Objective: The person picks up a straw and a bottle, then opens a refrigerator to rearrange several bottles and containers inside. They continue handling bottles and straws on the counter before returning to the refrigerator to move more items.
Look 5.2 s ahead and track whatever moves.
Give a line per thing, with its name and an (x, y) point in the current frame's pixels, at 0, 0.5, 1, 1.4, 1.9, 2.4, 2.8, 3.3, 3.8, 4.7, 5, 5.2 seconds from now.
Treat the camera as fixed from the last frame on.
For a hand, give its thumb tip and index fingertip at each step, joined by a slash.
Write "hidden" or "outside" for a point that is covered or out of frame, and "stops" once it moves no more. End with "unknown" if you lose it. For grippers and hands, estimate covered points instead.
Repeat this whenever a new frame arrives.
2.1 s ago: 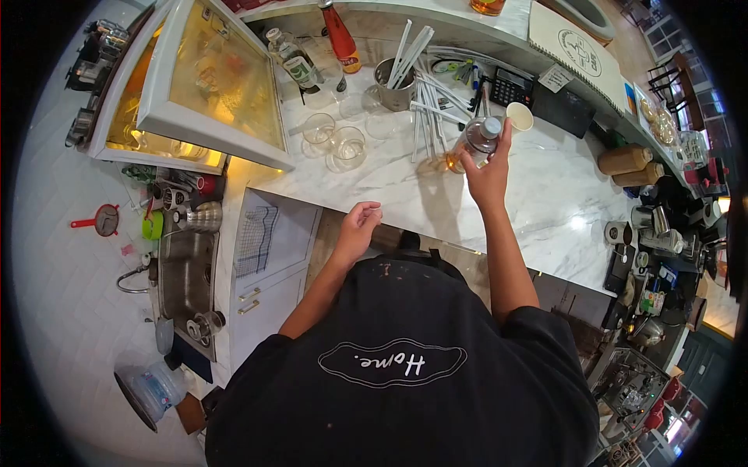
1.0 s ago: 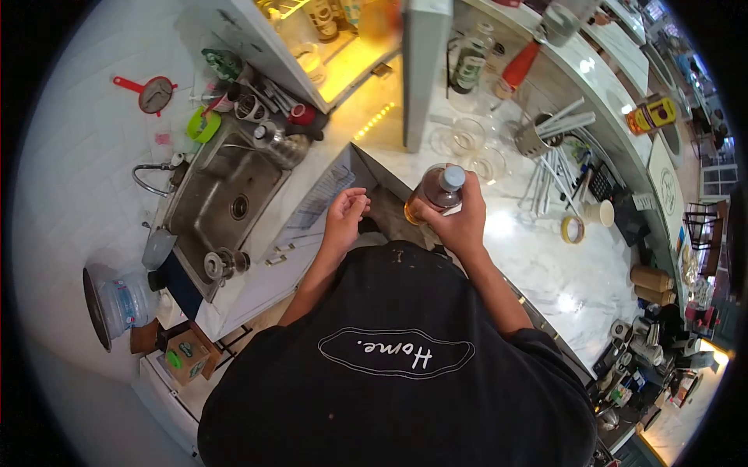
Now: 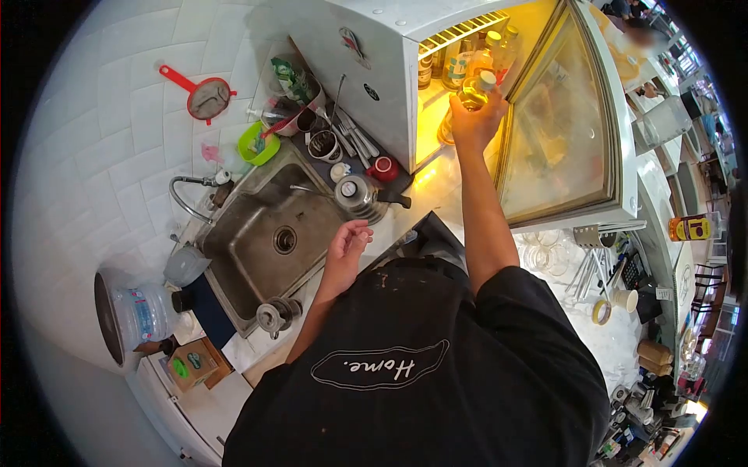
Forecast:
amber syrup bottle with grey cap: (466, 103) (456, 77) (449, 72) (447, 67) (444, 70) stops
left hand: (363, 234)/(367, 223) (350, 214)/(354, 205) (348, 205)/(344, 193) (336, 216)/(329, 206) (330, 221)/(322, 211) (325, 230)/(321, 221) (335, 233)/(332, 222) (378, 228)/(375, 217) (478, 267)/(475, 257) (525, 263)/(521, 251) (516, 253)/(514, 243) (517, 253)/(512, 243)
right hand: (455, 98)/(489, 85) (440, 82)/(476, 66) (435, 77)/(470, 59) (425, 68)/(465, 58) (434, 89)/(456, 73) (432, 84)/(457, 69) (457, 133)/(463, 118) (463, 243)/(469, 230) (523, 294)/(524, 281) (579, 152)/(600, 130) (568, 153)/(587, 126) (565, 158)/(584, 133)

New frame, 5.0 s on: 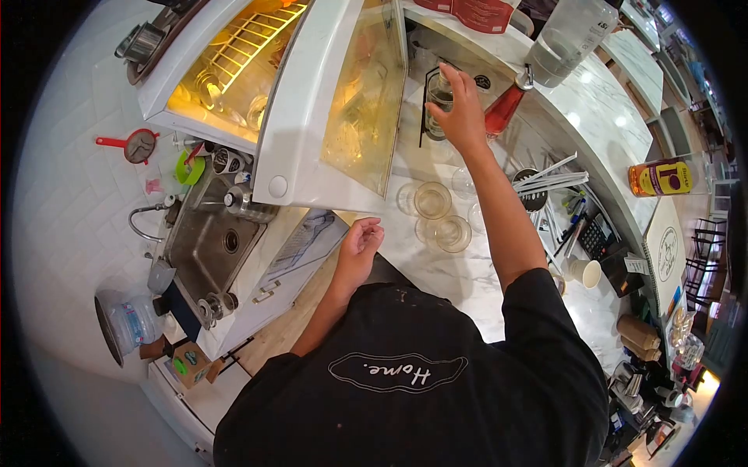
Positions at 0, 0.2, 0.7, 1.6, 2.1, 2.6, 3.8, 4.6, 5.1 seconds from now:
dark green syrup bottle with pale label: (438, 103) (436, 104) (450, 126) (394, 283) (311, 259) (269, 173) (291, 71) (308, 64) (308, 67)
left hand: (378, 234)/(379, 222) (378, 234)/(377, 223) (378, 250)/(377, 238) (349, 269)/(351, 260) (307, 253)/(306, 242) (253, 238)/(256, 225) (218, 228)/(223, 217) (224, 229)/(229, 217) (228, 233)/(233, 220)
right hand: (429, 106)/(442, 66) (426, 113)/(435, 76) (437, 139)/(463, 100) (379, 309)/(388, 292) (295, 280)/(288, 254) (251, 185)/(245, 148) (278, 65)/(281, 29) (296, 78)/(317, 44) (300, 108)/(322, 76)

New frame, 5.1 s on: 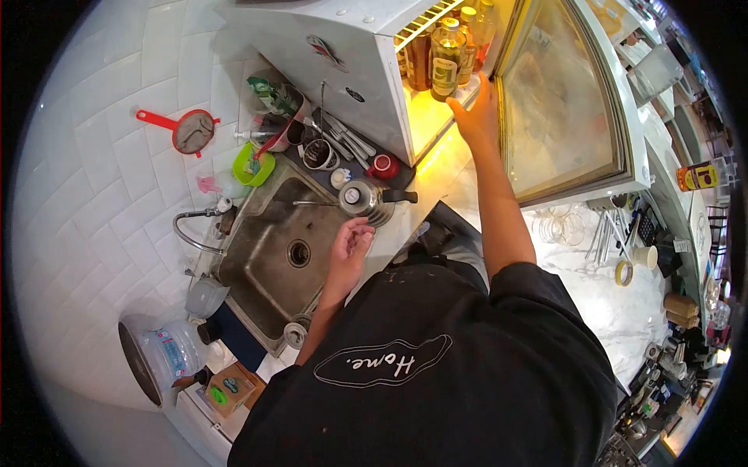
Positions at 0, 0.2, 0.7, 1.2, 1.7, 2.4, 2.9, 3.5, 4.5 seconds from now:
syrup bottle with yellow and purple label: (699, 176) (699, 176) (699, 176) (699, 176) (699, 176) (704, 173) (699, 237) (632, 262) (485, 182)
left hand: (367, 234)/(367, 220) (379, 234)/(379, 221) (439, 236)/(438, 223) (527, 270)/(524, 257) (616, 273)/(613, 262) (646, 235)/(642, 228) (631, 264)/(627, 254) (565, 275)/(562, 263) (393, 243)/(397, 233)
right hand: (452, 100)/(482, 74) (460, 153)/(481, 130) (491, 247)/(501, 227) (570, 281)/(579, 266) (658, 257)/(665, 249) (698, 175)/(707, 176) (691, 242)/(699, 238) (615, 287)/(628, 257) (462, 207)/(488, 178)

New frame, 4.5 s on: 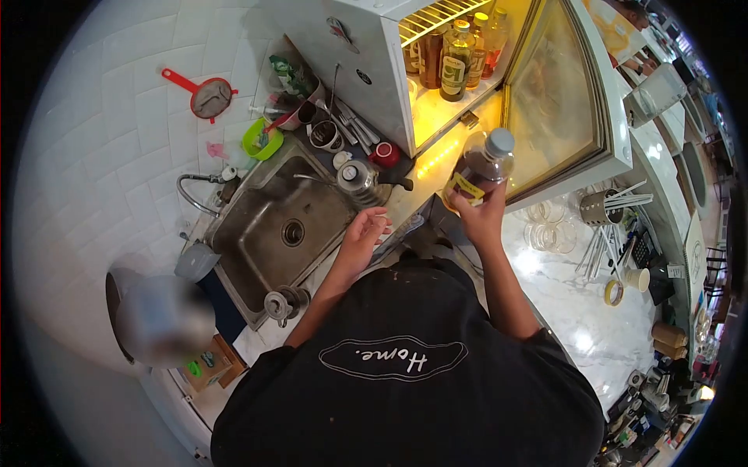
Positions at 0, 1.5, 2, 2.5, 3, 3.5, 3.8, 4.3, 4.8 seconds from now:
syrup bottle with yellow and purple label: (477, 173) (433, 76) (423, 70) (411, 69) (406, 64) (401, 64) stops
left hand: (381, 220)/(386, 212) (345, 217)/(348, 212) (343, 221)/(346, 216) (346, 228)/(348, 224) (347, 234)/(349, 229) (347, 236)/(348, 231) (344, 238)/(346, 234) (347, 245)/(349, 240) (351, 252)/(351, 246)
right hand: (452, 192)/(481, 168) (430, 104)/(448, 91) (423, 93)/(439, 86) (418, 89)/(429, 79) (419, 89)/(420, 78) (420, 92)/(410, 76) (423, 92)/(412, 71) (421, 93)/(409, 70) (417, 97)/(405, 68)

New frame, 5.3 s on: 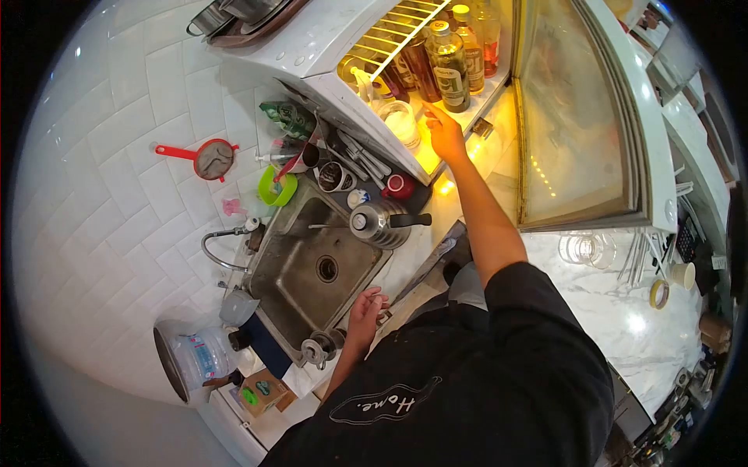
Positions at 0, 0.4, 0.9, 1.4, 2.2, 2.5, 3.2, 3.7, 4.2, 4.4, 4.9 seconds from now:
large clear bottle with black cap: (674, 62) (674, 62) (674, 62) (674, 62) hidden hidden (611, 288) (501, 272) (483, 171) (486, 164) (503, 140)
left hand: (378, 299)/(380, 290) (396, 283)/(400, 274) (506, 294)/(511, 276) (592, 259)/(589, 247) (594, 234)/(590, 222) (588, 256)/(585, 242) (497, 289)/(498, 274) (420, 284)/(425, 272) (396, 276)/(402, 263) (389, 268)/(396, 257) (381, 259)/(386, 248)
right hand: (434, 122)/(425, 103) (478, 217)/(473, 207) (568, 281)/(564, 266) (698, 170)/(695, 159) unknown

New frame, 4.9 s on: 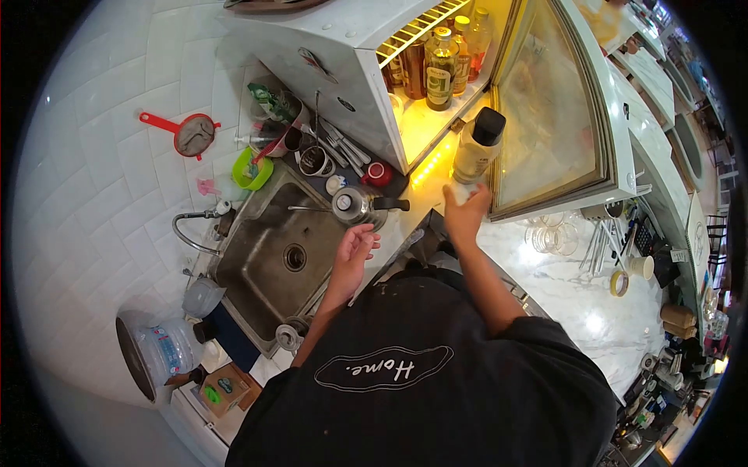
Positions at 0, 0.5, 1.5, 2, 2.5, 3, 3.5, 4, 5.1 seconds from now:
dark green syrup bottle with pale label: (439, 70) (438, 76) (422, 86) (419, 89) (415, 91) (411, 92) (406, 88) (395, 84) (399, 83)
left hand: (369, 237)/(372, 227) (364, 239)/(368, 229) (358, 250)/(363, 239) (359, 251)/(363, 241) (363, 252)/(366, 241) (366, 250)/(362, 235) (364, 247)/(353, 230) unknown
right hand: (445, 191)/(477, 182) (439, 35)/(453, 28) (417, 52)/(428, 41) (407, 56)/(419, 42) (408, 59)/(415, 42) (405, 59)/(412, 40) (397, 51)/(406, 45) (388, 53)/(398, 43) (456, 149)/(499, 124)

